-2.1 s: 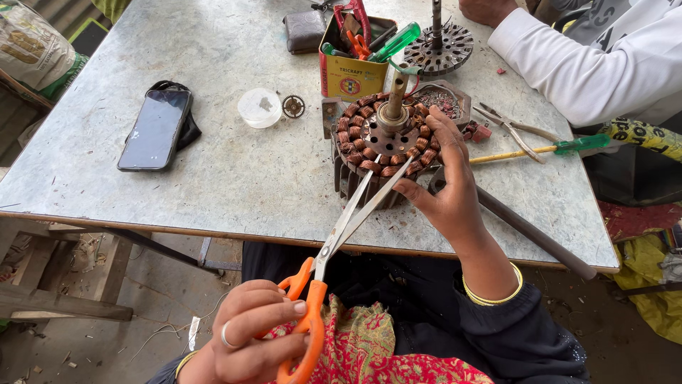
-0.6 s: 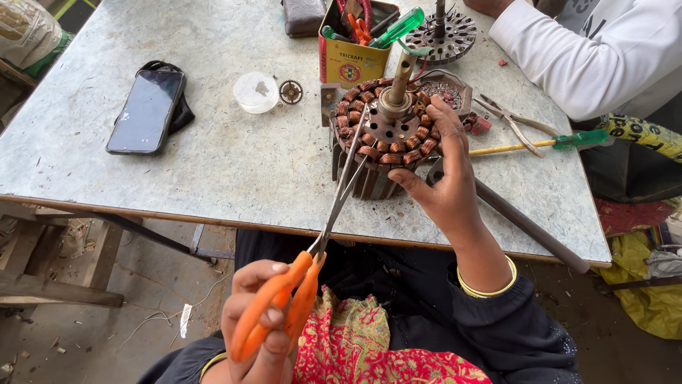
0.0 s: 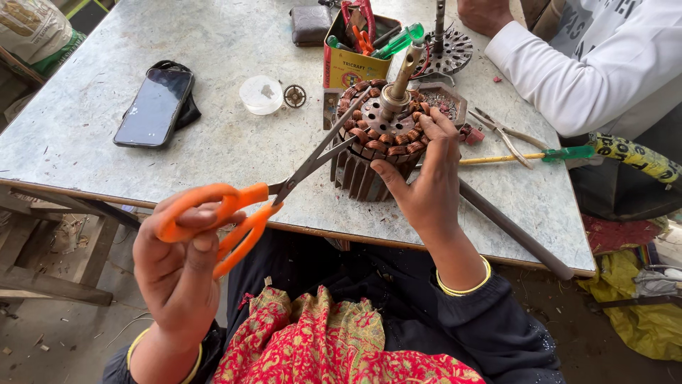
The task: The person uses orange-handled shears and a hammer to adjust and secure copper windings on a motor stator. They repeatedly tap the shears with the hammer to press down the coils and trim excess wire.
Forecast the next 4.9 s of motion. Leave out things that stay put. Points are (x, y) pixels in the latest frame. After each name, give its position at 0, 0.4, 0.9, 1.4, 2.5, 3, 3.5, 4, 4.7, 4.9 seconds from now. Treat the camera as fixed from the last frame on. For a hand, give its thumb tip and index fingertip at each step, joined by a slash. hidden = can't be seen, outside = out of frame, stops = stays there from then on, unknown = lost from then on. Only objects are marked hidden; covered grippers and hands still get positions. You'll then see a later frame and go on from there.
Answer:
orange-handled shears: (281, 189) (301, 211) (278, 186) (277, 177) (268, 165) (269, 174) (268, 168) (269, 165) (260, 154) (262, 160)
left hand: (200, 234)/(201, 213) (279, 275)/(258, 277) (251, 221)/(214, 224) (243, 216)/(206, 201) (181, 179)/(228, 183) (187, 186)/(200, 149) (184, 174)/(178, 141) (159, 159)/(162, 151) (149, 145)/(148, 133) (156, 154)/(175, 153)
right hand: (372, 165)/(424, 116) (374, 167)/(422, 117) (374, 169)/(424, 115) (377, 171)/(425, 116) (379, 163)/(390, 102) (377, 166)/(393, 104) (379, 163)/(398, 98) (378, 161)/(395, 105) stops

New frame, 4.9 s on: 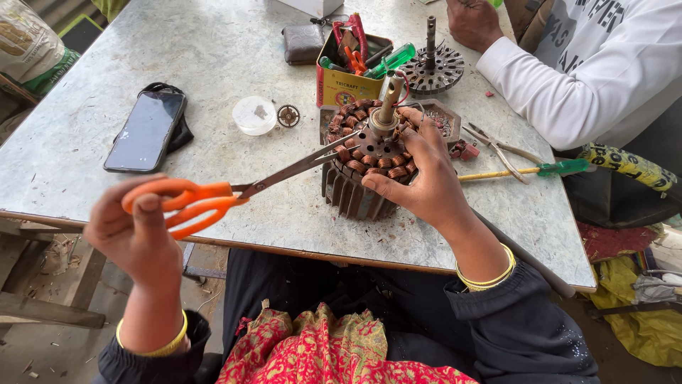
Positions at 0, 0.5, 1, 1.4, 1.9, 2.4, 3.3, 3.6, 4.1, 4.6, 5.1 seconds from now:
orange-handled shears: (254, 188) (256, 185) (252, 168) (244, 168) (250, 175) (255, 183) (260, 199) (268, 197) (272, 189) (271, 190) (288, 211)
left hand: (144, 187)/(165, 184) (120, 193)/(154, 185) (110, 161)/(133, 160) (146, 171)/(147, 161) (131, 167)/(130, 165) (127, 178)/(128, 176) (161, 226)/(163, 221) (143, 222)/(151, 213) (167, 230)/(140, 189) (126, 226)/(170, 195) (208, 291)/(155, 218)
right hand: (365, 183)/(384, 133) (367, 181)/(385, 135) (365, 177)/(384, 131) (359, 176)/(382, 131) (359, 178)/(383, 135) (358, 178)/(381, 132) (360, 179)/(381, 133) (360, 178)/(383, 132) (360, 168)/(386, 126) (359, 169)/(386, 129) (368, 178)/(379, 136)

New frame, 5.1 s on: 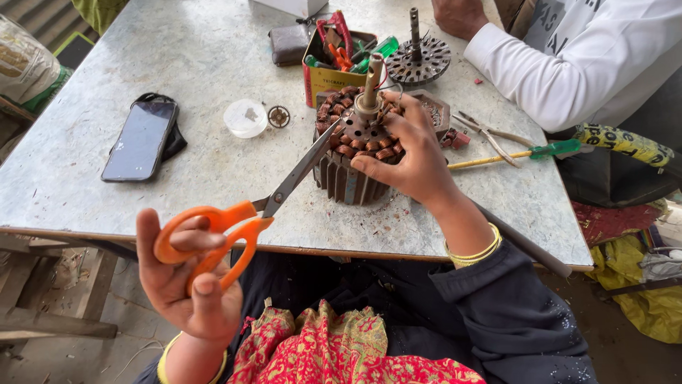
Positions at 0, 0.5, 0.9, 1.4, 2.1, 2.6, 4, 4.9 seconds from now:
orange-handled shears: (274, 201) (278, 210) (276, 203) (276, 213) (265, 223) (256, 223) (264, 222) (270, 213)
claw hammer: (499, 225) (499, 225) (499, 225) (499, 225) (499, 225) (463, 204) (498, 93) (572, 100)
left hand: (198, 278)/(146, 213) (229, 274)/(185, 227) (212, 260)/(171, 213) (205, 300)/(201, 244) (201, 301)/(217, 263) (201, 289)/(214, 264) (200, 292)/(218, 269) (195, 282)/(215, 262)
right hand: (354, 167)/(362, 126) (358, 165)/(363, 121) (359, 164)/(363, 124) (359, 168)/(365, 117) (411, 200)/(431, 138) (482, 225)/(493, 210) (487, 164)/(471, 166) (509, 154)/(501, 146)

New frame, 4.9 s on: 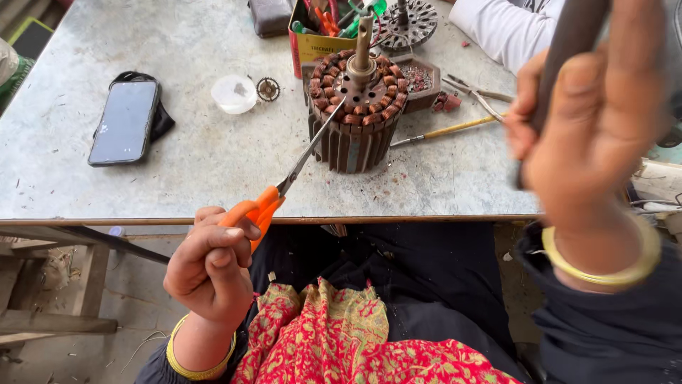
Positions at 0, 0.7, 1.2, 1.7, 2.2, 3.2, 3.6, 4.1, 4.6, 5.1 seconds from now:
orange-handled shears: (287, 182) (283, 187) (282, 190) (263, 175) (269, 181) (269, 179) (289, 194) (287, 193) (291, 191) (273, 183)
claw hammer: (573, 37) (393, 93) (378, 115) (412, 109) (413, 113) (403, 120) stops
left hand: (223, 252)/(238, 234) (210, 246)/(227, 227) (211, 251)/(228, 230) (149, 200)/(165, 188) (170, 203)/(186, 193) (180, 223)/(166, 192) (260, 263)/(222, 225) (244, 257)/(242, 240) (276, 256)/(262, 244) (216, 234)/(217, 216)
right hand: (512, 105)/(504, 96) (464, 115)/(457, 134) (415, 148)/(391, 106) (435, 141)/(425, 107) (430, 144)/(424, 109) (419, 156)/(419, 115) stops

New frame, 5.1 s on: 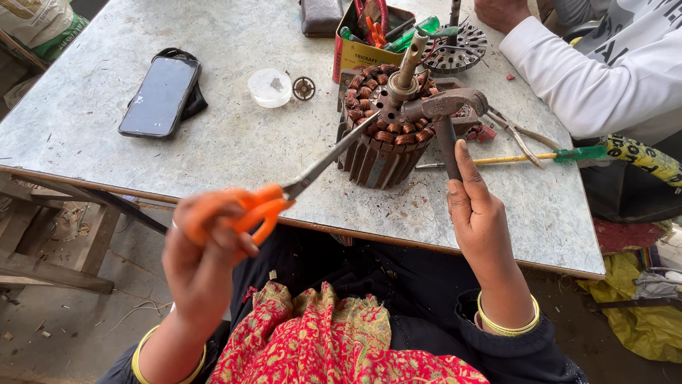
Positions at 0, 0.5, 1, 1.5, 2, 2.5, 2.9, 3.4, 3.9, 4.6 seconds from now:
left hand: (229, 230)/(233, 211) (224, 198)/(235, 189) (283, 230)/(253, 180) (287, 246)/(264, 193) (273, 258)/(278, 204) (275, 249)/(270, 208) (252, 236)/(262, 203) (265, 244)/(270, 205) (267, 238)/(280, 207) (229, 218)/(207, 182)

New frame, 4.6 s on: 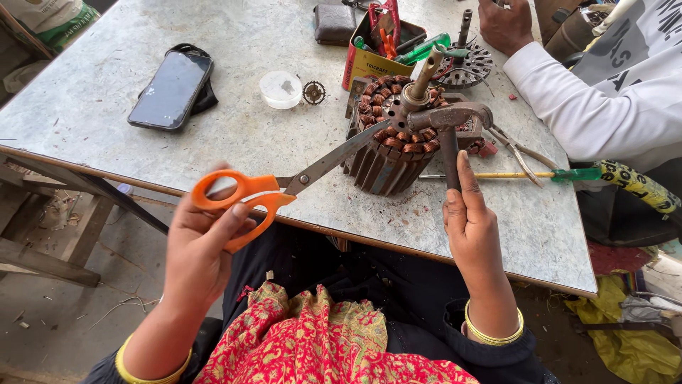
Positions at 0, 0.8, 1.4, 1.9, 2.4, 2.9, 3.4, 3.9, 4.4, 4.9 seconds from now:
orange-handled shears: (299, 180) (175, 137) (284, 194) (285, 195) (305, 202) (311, 189) (317, 197) (299, 175) (337, 204) (328, 195)
left hand: (238, 210)/(220, 172) (65, 176)/(96, 182) (203, 252)/(208, 223) (207, 252)/(211, 224) (256, 257)/(252, 250) (236, 244)/(248, 229) (246, 259)/(262, 248) (187, 184)/(218, 192) (323, 312)/(303, 284) (251, 260)/(273, 252)

